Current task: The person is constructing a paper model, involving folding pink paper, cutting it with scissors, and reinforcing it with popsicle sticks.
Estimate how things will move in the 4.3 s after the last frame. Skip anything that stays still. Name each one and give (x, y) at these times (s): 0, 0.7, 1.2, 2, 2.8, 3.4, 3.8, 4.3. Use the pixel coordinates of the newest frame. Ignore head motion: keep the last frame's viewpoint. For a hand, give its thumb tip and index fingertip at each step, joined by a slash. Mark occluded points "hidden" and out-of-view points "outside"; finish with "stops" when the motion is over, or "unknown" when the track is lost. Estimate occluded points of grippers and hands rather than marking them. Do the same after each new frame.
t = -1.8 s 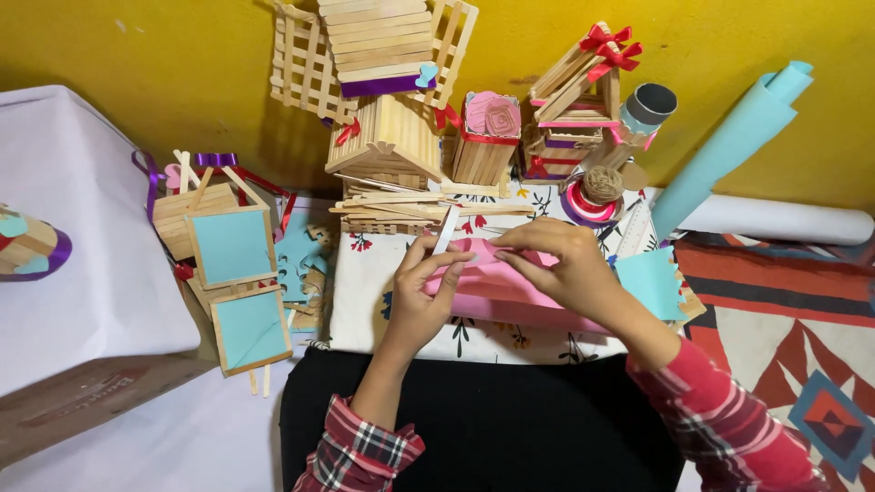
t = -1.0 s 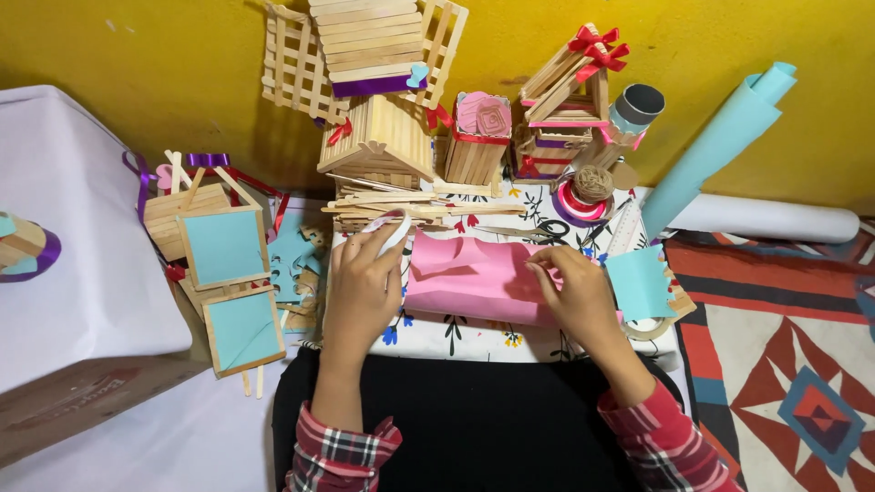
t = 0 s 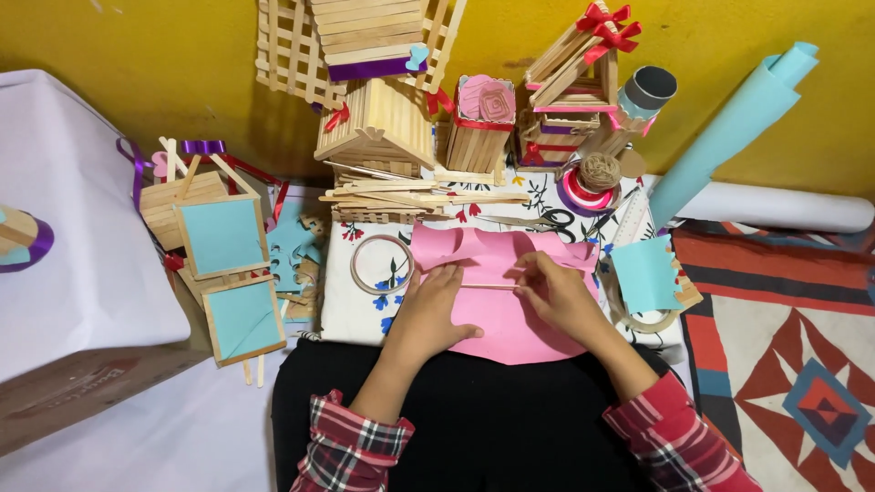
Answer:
pink paper sheet: (500, 298) (501, 276) (496, 283) stops
popsicle stick: (488, 286) (498, 276) (486, 318) (480, 325) (460, 311) (454, 312) stops
left hand: (475, 337)/(458, 272) (480, 283)/(475, 285) (457, 322)/(450, 308) (445, 334)/(449, 328) (452, 317)/(455, 313) (447, 323)/(449, 309) stops
right hand: (515, 292)/(514, 267) (523, 270)/(536, 250) (520, 320)/(512, 288) (510, 302)/(505, 293) (460, 317)/(461, 307) (462, 312)/(463, 310) stops

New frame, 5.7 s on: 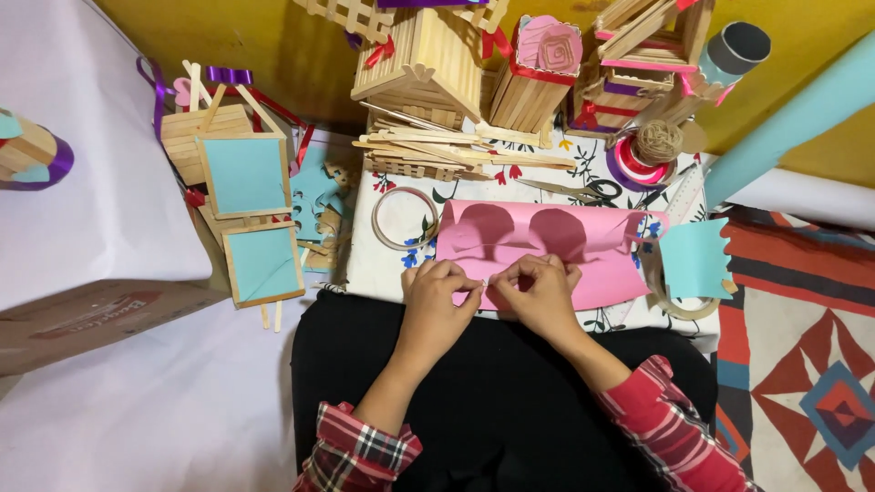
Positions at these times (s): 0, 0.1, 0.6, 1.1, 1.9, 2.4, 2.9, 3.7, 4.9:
white tape roll: (405, 219) (405, 219) (405, 219) (405, 219) (405, 219) (398, 229) (522, 222) (505, 193) (479, 206)
black-handled scissors: (584, 194) (584, 194) (584, 194) (584, 194) (584, 194) (584, 194) (584, 194) hidden (604, 165)
left hand: (480, 291)/(481, 288) (479, 288)/(479, 287) (480, 289)/(479, 288) (484, 291)/(483, 292) (481, 290)/(481, 291) (416, 256)/(411, 252) (520, 264)/(529, 247) (503, 230)/(508, 218) (480, 230)/(486, 201)
right hand: (497, 279)/(497, 284) (498, 279)/(498, 285) (494, 282)/(496, 284) (497, 285)/(500, 291) (503, 298)/(497, 290) (490, 286)/(490, 284) (537, 242)/(548, 217) (517, 210)/(524, 210) (611, 195)/(620, 178)

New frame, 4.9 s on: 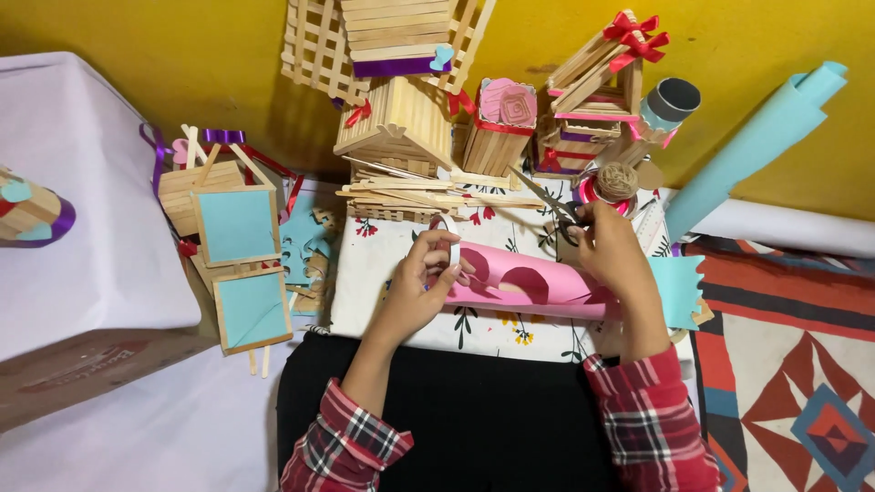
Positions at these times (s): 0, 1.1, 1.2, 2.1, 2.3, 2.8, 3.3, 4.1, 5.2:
white tape roll: (447, 246) (448, 250) (447, 250) (450, 255) (455, 255) (421, 260) (419, 255) (443, 268) (443, 268)
black-handled scissors: (558, 208) (532, 247) (541, 236) (553, 232) stops
popsicle stick: hidden hidden hidden hidden hidden (499, 281) (486, 301) (494, 302) (494, 298)
left hand: (454, 268)/(457, 241) (453, 271)/(459, 247) (453, 271)/(458, 247) (464, 280)/(479, 251) (464, 283)/(483, 241) (469, 312)/(469, 271) (477, 312)/(466, 272) (483, 306)/(484, 301) (484, 302)/(485, 302)
right hand: (574, 233)/(581, 218) (557, 264)/(553, 244) (569, 259)/(566, 233) (482, 258)/(483, 253) (496, 255)/(497, 252) (550, 295)/(549, 280) (521, 312)/(522, 296) (508, 302)/(512, 307) (505, 297)/(518, 299)

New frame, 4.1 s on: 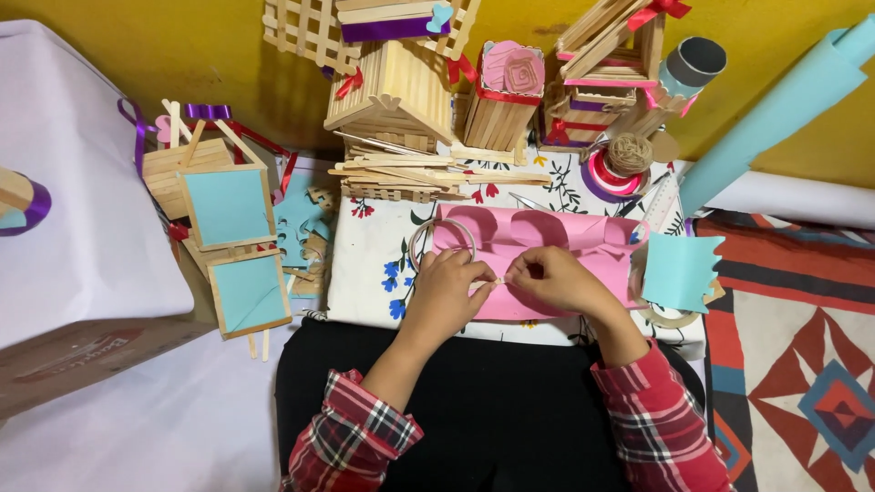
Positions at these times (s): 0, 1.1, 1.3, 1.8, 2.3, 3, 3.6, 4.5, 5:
white tape roll: (442, 247) (442, 247) (442, 247) (466, 238) (460, 247) (434, 242) (426, 242) stops
popsicle stick: (499, 282) (499, 277) (495, 280) (498, 280) (500, 280) (472, 279) (511, 303) stops
left hand: (488, 285)/(488, 281) (488, 281)/(490, 281) (490, 283)/(490, 278) (481, 262)/(481, 234) (479, 278)/(485, 256) (463, 311)/(457, 241) (466, 320)/(449, 243) (474, 318)/(448, 256) (476, 320)/(452, 247)
right hand: (514, 280)/(518, 286) (510, 276)/(524, 278) (506, 283)/(519, 277) (503, 265)/(509, 258) (522, 241)/(516, 233) (496, 291)/(502, 274) (549, 308)/(551, 302) (423, 186)/(422, 175) (416, 172)/(417, 167)

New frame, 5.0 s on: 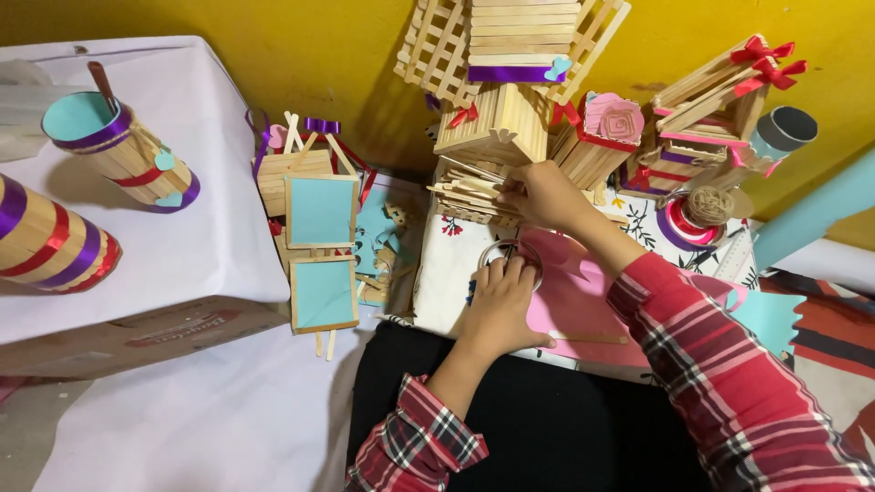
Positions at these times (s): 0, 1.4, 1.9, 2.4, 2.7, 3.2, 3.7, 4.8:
white tape roll: (510, 268) (510, 268) (510, 268) (510, 268) (541, 271) (548, 273) (547, 271) (535, 266)
short popsicle stick piece: hidden hidden (618, 309) (674, 318) stops
left hand: (549, 349)/(530, 275) (554, 351)/(526, 266) (553, 351)/(527, 265) (558, 351)/(532, 263) (569, 340)/(558, 266) (563, 311)/(568, 267) (558, 305)/(562, 279) (553, 301)/(569, 279)
right hand: (505, 200)/(506, 196) (592, 311)/(587, 308) (629, 321)/(624, 316) (636, 309)/(629, 296) (594, 306)/(595, 298) (577, 299)/(579, 290) (581, 300)/(584, 297) (635, 285)/(634, 288)

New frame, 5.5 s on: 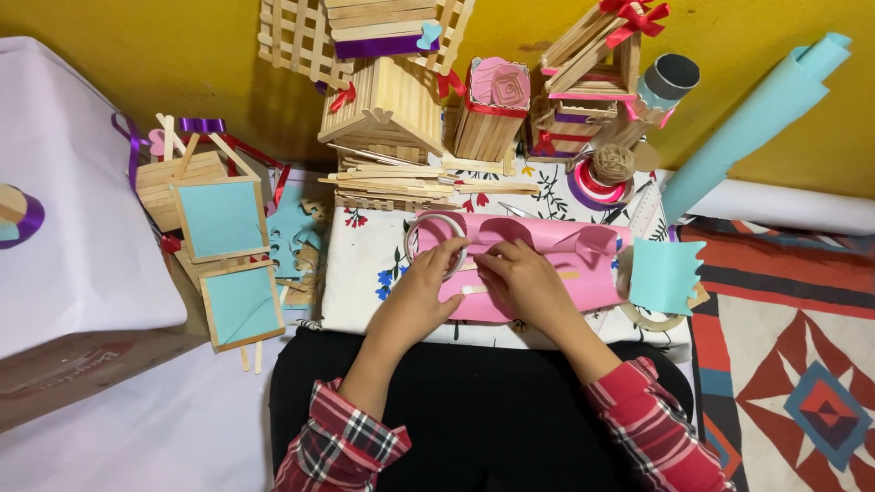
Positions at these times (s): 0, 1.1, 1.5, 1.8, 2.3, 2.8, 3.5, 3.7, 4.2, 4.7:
white tape roll: (436, 243) (385, 262) stops
popsicle stick: (481, 290) (481, 290) (481, 290) (509, 287) (505, 288) (438, 268) (431, 285) stops
popsicle stick: (469, 267) (483, 246) (498, 258) (503, 257) (503, 257) hidden hidden hidden hidden hidden
left hand: (459, 303)/(469, 239) (404, 269)/(412, 250) (474, 300)/(473, 278) (487, 303)/(487, 279) (481, 295)/(482, 293) (476, 275)/(476, 270) (474, 271)/(471, 278) stops
right hand: (485, 272)/(477, 260) (514, 254)/(509, 250) (526, 267)/(522, 262) (546, 293)/(543, 280) (518, 283)/(517, 270) (486, 264)/(482, 261) (484, 272)/(484, 259) stops

